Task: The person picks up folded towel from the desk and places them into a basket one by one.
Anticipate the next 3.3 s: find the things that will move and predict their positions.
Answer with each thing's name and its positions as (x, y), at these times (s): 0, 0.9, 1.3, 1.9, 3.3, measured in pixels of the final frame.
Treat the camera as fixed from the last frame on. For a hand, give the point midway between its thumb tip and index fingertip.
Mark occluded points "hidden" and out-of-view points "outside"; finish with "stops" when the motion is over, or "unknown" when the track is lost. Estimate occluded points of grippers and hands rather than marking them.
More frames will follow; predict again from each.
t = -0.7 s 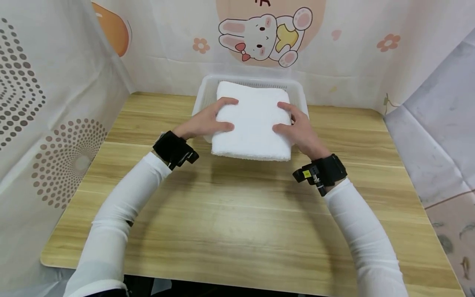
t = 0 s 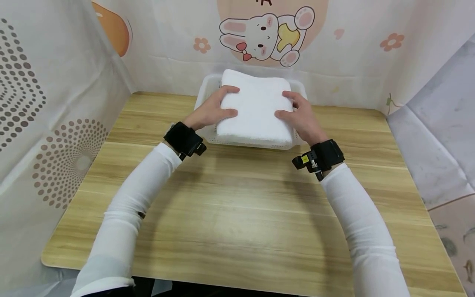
left hand: (241, 99) (244, 99) (245, 104) (248, 110) (242, 110)
right hand: (285, 101) (280, 101) (277, 106) (276, 112) (276, 113)

